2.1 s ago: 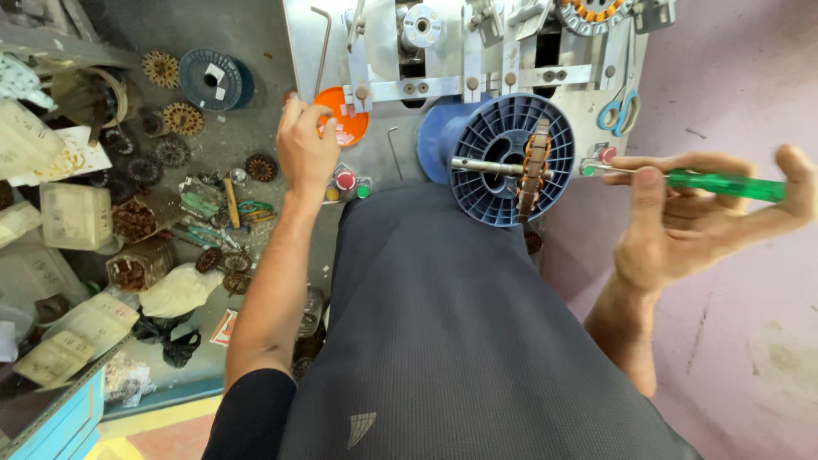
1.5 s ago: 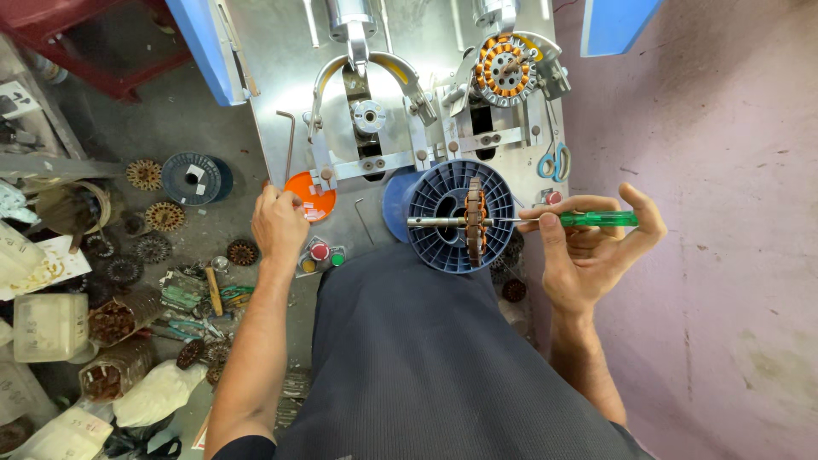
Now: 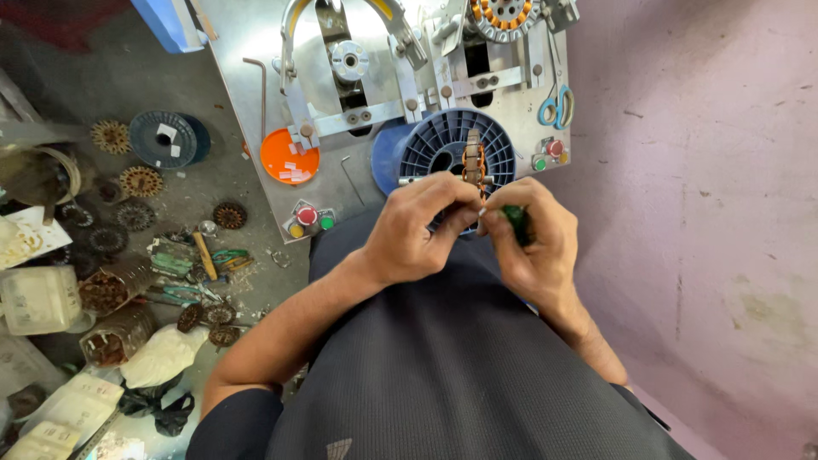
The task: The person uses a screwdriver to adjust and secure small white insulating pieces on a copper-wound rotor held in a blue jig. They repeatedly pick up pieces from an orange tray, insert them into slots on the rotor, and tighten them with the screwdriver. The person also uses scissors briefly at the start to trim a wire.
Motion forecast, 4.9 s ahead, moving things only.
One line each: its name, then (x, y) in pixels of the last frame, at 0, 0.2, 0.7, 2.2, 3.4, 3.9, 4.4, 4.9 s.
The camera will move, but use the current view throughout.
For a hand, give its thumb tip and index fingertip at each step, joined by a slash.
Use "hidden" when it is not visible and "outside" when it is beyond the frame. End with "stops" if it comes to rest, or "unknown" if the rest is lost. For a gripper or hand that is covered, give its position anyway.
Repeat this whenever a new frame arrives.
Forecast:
green-handled screwdriver: (514, 220) (535, 218) (530, 220) (538, 174) (571, 128) (568, 110) (575, 127) (542, 230)
copper-wound rotor with shaft: (474, 166) (475, 187) (478, 188) (478, 197) (487, 172) (489, 174) (467, 182) (462, 192)
small white insulating piece: (482, 211) (497, 192) (492, 192) hidden hidden hidden hidden hidden
left hand: (474, 210)/(472, 200) (463, 186)/(468, 158) (472, 200)/(494, 163) (472, 211)/(491, 163) (496, 226)/(498, 125) (498, 227)/(499, 147) (496, 221)/(481, 155) (450, 210)/(465, 161)
right hand: (490, 207)/(496, 201) (503, 199)/(512, 192) (494, 196)/(506, 189) (494, 202)/(501, 184) (554, 118)/(562, 95) (562, 113)/(573, 72) (563, 129)/(609, 96) (508, 217)/(595, 221)

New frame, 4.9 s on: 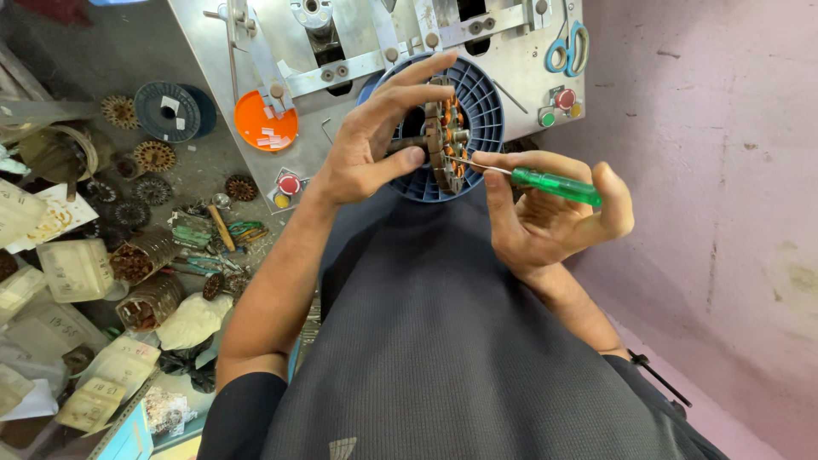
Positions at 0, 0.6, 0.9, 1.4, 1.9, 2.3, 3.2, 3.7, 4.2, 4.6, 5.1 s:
green-handled screwdriver: (534, 180) (519, 170) (549, 155) (505, 175) (600, 136) (610, 130) (540, 207) (555, 185) (532, 200) (512, 200) (541, 167)
copper-wound rotor with shaft: (444, 138) (454, 146) (456, 153) (463, 151) (462, 139) (462, 139) (462, 139) (465, 144) (473, 150) stops
small white insulating piece: hidden hidden hidden hidden hidden hidden (484, 195) (505, 162) (484, 164) (479, 164) hidden
left hand: (431, 160)/(445, 100) (445, 166)/(463, 127) (446, 157)/(467, 129) (426, 143)/(418, 113) (284, 116)/(272, 105) (292, 132)/(282, 125) (474, 195)/(470, 192) (457, 160)/(453, 133) (467, 180)/(485, 136) (464, 169)/(483, 135) (463, 169)/(479, 133)
right hand: (499, 167)/(596, 166) (495, 169)/(537, 157) (508, 148)/(601, 121) (494, 164)/(536, 152) (569, 136)/(686, 104) (578, 122)/(694, 90) (494, 193)/(503, 188) (516, 163)/(520, 154) (488, 168)/(496, 162) (484, 166)/(485, 164) (489, 170)/(488, 156)

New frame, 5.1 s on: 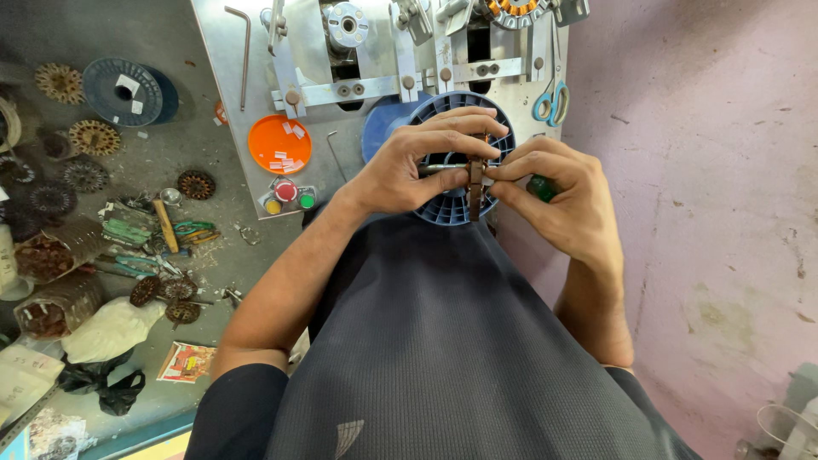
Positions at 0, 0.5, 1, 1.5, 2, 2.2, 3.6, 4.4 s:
green-handled screwdriver: (539, 188) (540, 159) (573, 155) (569, 209) (536, 216) (530, 245) (647, 188) (548, 219)
left hand: (471, 183)/(493, 153) (470, 190)/(488, 130) (474, 202)/(490, 120) (481, 223)/(494, 140) (466, 189)/(490, 147) (464, 190)/(486, 151) (329, 133)/(322, 122) (336, 157)/(337, 140)
right hand: (493, 186)/(496, 174) (491, 178)/(497, 164) (578, 144)/(599, 116) (531, 194)/(620, 194) (507, 202)/(565, 228) (504, 208)/(546, 245) (603, 159)/(679, 176) (520, 199)/(511, 180)

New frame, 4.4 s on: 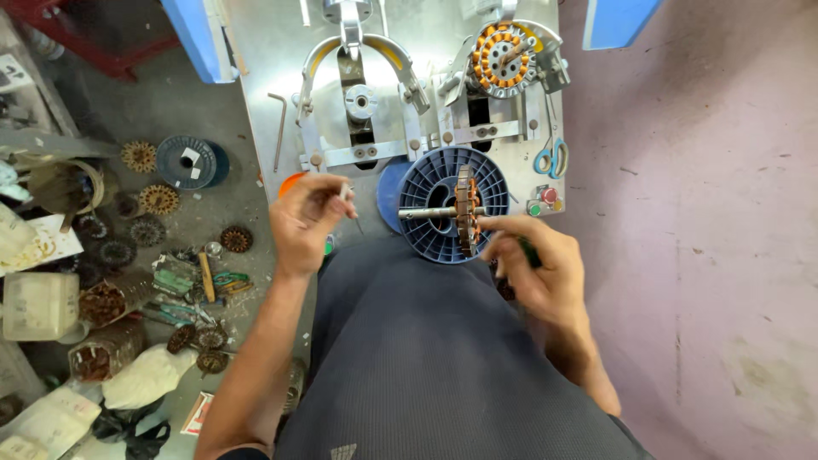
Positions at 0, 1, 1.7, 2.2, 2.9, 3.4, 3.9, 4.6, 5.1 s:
green-handled screwdriver: (528, 250) (516, 253) (522, 255) (511, 242) (530, 221) (542, 231) (531, 249) (537, 257) (516, 271)
small white insulating piece: (346, 193) hidden (485, 224) (483, 221) (483, 224) (504, 231) (483, 228) stops
left hand: (346, 200)/(347, 186) (472, 235)/(475, 232) (467, 237)/(482, 208) (464, 226)/(483, 206) (463, 228)/(484, 202) (463, 238)/(482, 200) (463, 238)/(479, 208) stops
right hand: (502, 233)/(493, 216) (488, 230)/(491, 228) (486, 228)/(496, 225) (485, 227)/(489, 224) (487, 225)/(500, 202) (512, 227)/(512, 216) (490, 231)/(495, 223) (490, 234)/(497, 223) (486, 232)/(490, 230)

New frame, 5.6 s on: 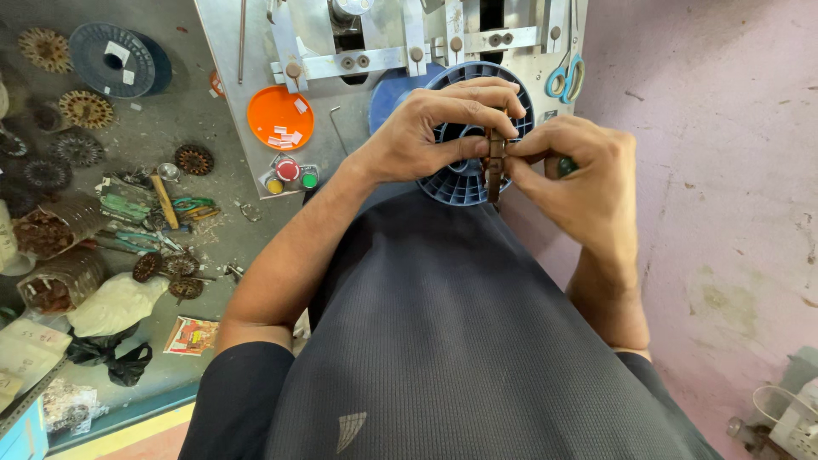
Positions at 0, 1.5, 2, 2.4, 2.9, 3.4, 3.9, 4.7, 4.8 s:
green-handled screwdriver: (565, 166) (609, 125) (570, 83) hidden hidden hidden hidden (565, 60) (575, 73)
copper-wound rotor with shaft: (496, 151) (512, 131) (535, 122) (533, 123) (529, 129) (525, 143) (518, 157) (520, 163) (511, 164)
left hand: (488, 155)/(511, 133) (510, 185)/(543, 90) (521, 183)/(559, 85) (522, 176)/(545, 89) (524, 178)/(535, 95) (523, 188)/(531, 103) (516, 201)/(528, 117) (496, 189)/(512, 101) (480, 181)/(511, 109)
right hand: (512, 160)/(518, 150) (636, 108)/(640, 103) (566, 61)/(572, 42) (501, 3)/outside outside outside outside (557, 56)/(586, 17) (581, 66)/(607, 44)

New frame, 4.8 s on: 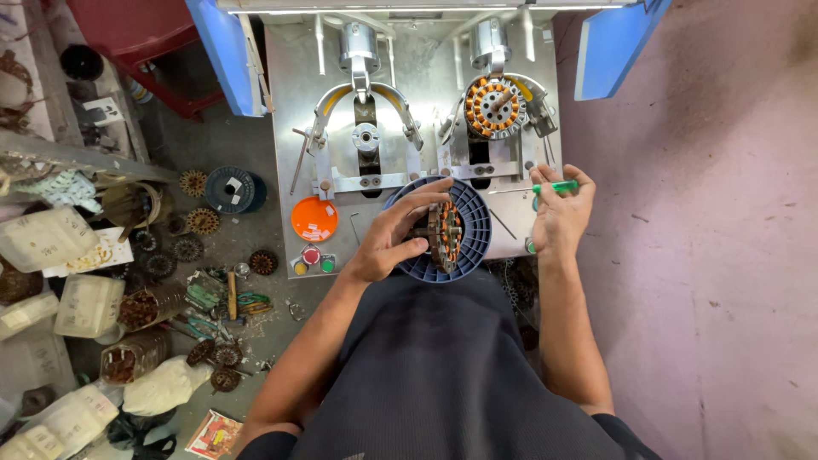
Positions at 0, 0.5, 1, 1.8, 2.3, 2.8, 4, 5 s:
green-handled screwdriver: (543, 188) (519, 248) (473, 283) (482, 240) (451, 237) (513, 234) (452, 279) (462, 265)
copper-wound rotor with shaft: (444, 233) (433, 226) (427, 232) (424, 232) (424, 229) (420, 220) (420, 220) (427, 230)
left hand: (427, 249)/(444, 195) (419, 239)/(441, 199) (425, 246)/(438, 218) (422, 238)/(436, 220) (421, 232)/(431, 207) (316, 203)/(309, 198) (414, 266)/(415, 254) (426, 245)/(435, 218)
right hand: (546, 182)/(566, 167) (498, 245)/(561, 229) (455, 266)/(495, 282) (458, 235)/(502, 223) (440, 230)/(450, 213) (492, 225)/(558, 212) (426, 261)/(425, 255) (439, 239)/(442, 236)

